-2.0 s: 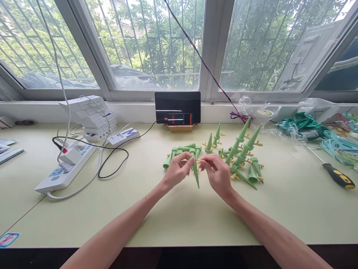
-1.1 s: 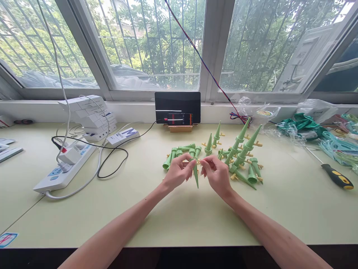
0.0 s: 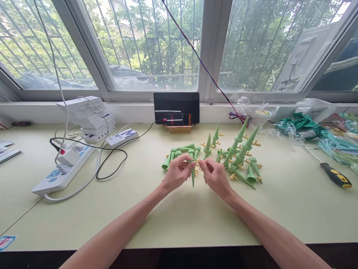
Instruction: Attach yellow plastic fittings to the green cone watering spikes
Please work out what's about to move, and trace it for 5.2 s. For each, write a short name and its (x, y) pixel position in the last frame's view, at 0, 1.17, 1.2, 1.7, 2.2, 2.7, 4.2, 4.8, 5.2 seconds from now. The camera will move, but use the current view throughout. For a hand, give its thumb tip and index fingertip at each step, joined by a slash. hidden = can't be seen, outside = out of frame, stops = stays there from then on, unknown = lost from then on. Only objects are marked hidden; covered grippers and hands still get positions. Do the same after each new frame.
right hand: (199, 162)/(205, 173) (202, 160)/(207, 175) (202, 160)/(208, 175) (200, 162)/(199, 167) (200, 162)/(199, 165) (200, 163)/(201, 169) (199, 162)/(198, 166) (199, 161)/(202, 173) (198, 162)/(200, 169)

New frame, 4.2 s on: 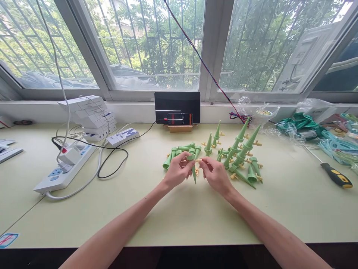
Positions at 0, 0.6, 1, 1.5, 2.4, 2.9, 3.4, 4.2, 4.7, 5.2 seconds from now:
right hand: (200, 161)/(199, 166) (200, 161)/(203, 172) (199, 162)/(200, 169) (198, 164)/(198, 164) (201, 161)/(205, 175) (200, 162)/(197, 159) (202, 162)/(195, 158) (201, 162)/(201, 170) (201, 163)/(200, 169) (201, 164)/(203, 171)

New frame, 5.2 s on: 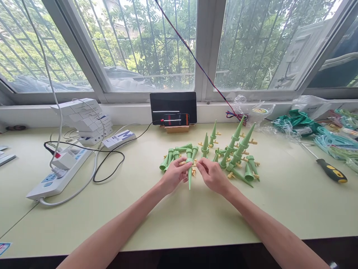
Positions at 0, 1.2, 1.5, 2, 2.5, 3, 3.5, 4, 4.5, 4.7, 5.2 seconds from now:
left hand: (192, 162)/(189, 163) (196, 166)/(194, 166) (197, 165)/(194, 167) (192, 160)/(189, 161) (193, 161)/(189, 163) (194, 162)/(191, 164) (195, 164)/(192, 167) (196, 166)/(194, 169) (196, 166)/(195, 169) (197, 167)/(196, 170) (195, 165)/(192, 169)
right hand: (197, 164)/(200, 172) (198, 160)/(202, 174) (198, 159)/(202, 174) (196, 163)/(196, 167) (195, 165)/(199, 172) (195, 165)/(205, 173) (195, 164)/(206, 174) (196, 165)/(207, 175) (196, 164)/(207, 176) (196, 164)/(204, 177) (196, 164)/(197, 169)

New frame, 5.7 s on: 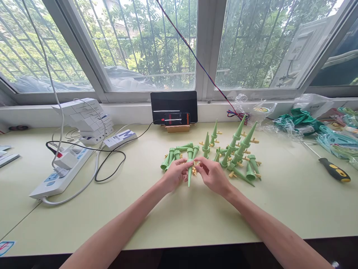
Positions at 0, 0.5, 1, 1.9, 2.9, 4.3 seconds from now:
right hand: (197, 166)/(193, 164) (197, 166)/(193, 166) (197, 165)/(195, 167) (197, 161)/(200, 175) (195, 165)/(196, 169) (197, 164)/(205, 173)

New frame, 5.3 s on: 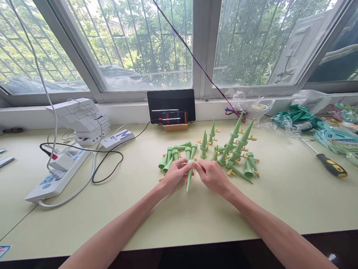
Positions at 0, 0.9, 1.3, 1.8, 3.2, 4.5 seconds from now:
left hand: (196, 165)/(194, 168) (196, 164)/(194, 168) (197, 165)/(192, 168) (197, 165)/(191, 169) (191, 159)/(188, 164) (191, 158)/(192, 165)
right hand: (194, 163)/(202, 174) (196, 161)/(204, 174) (196, 162)/(204, 172) (197, 162)/(204, 172) (195, 161)/(194, 165) (196, 157)/(201, 171)

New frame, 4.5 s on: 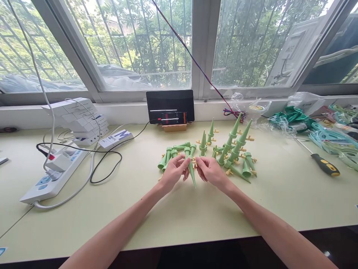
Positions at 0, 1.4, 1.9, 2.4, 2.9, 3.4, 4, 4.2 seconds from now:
green cone watering spike: (191, 169) (191, 171) (191, 171) (190, 169) (178, 157) (186, 169) (184, 182) (184, 182)
small yellow plastic fitting: (194, 160) (193, 160) (194, 160) (193, 160) (195, 162) (195, 164) (195, 167) (194, 167)
left hand: (191, 158)/(191, 165) (192, 161)/(191, 164) (193, 161)/(191, 161) (191, 158)/(190, 162) (177, 147)/(174, 152) (189, 158)/(183, 165) (190, 173)/(175, 174) (190, 172)/(178, 175)
right hand: (195, 157)/(200, 170) (195, 160)/(200, 172) (195, 160)/(200, 172) (196, 157)/(199, 169) (196, 165)/(194, 167) (196, 167)/(191, 167) stops

